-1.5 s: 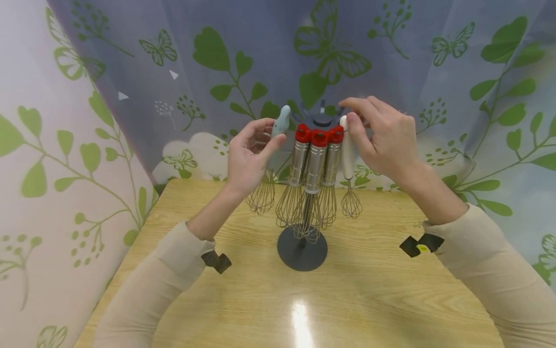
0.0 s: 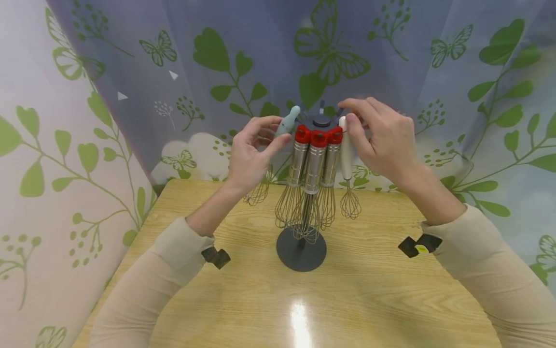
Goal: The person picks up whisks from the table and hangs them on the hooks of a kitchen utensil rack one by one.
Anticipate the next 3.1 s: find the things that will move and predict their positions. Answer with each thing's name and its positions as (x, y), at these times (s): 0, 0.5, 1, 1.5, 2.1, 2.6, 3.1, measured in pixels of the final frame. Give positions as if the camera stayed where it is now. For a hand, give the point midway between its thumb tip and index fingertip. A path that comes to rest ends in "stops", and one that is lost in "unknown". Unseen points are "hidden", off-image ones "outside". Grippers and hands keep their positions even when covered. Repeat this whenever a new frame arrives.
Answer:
whisk with light blue handle: (274, 155) (275, 156) (278, 162) (282, 164) (285, 165) stops
left hand: (286, 131) (288, 134) (291, 138) (291, 140) stops

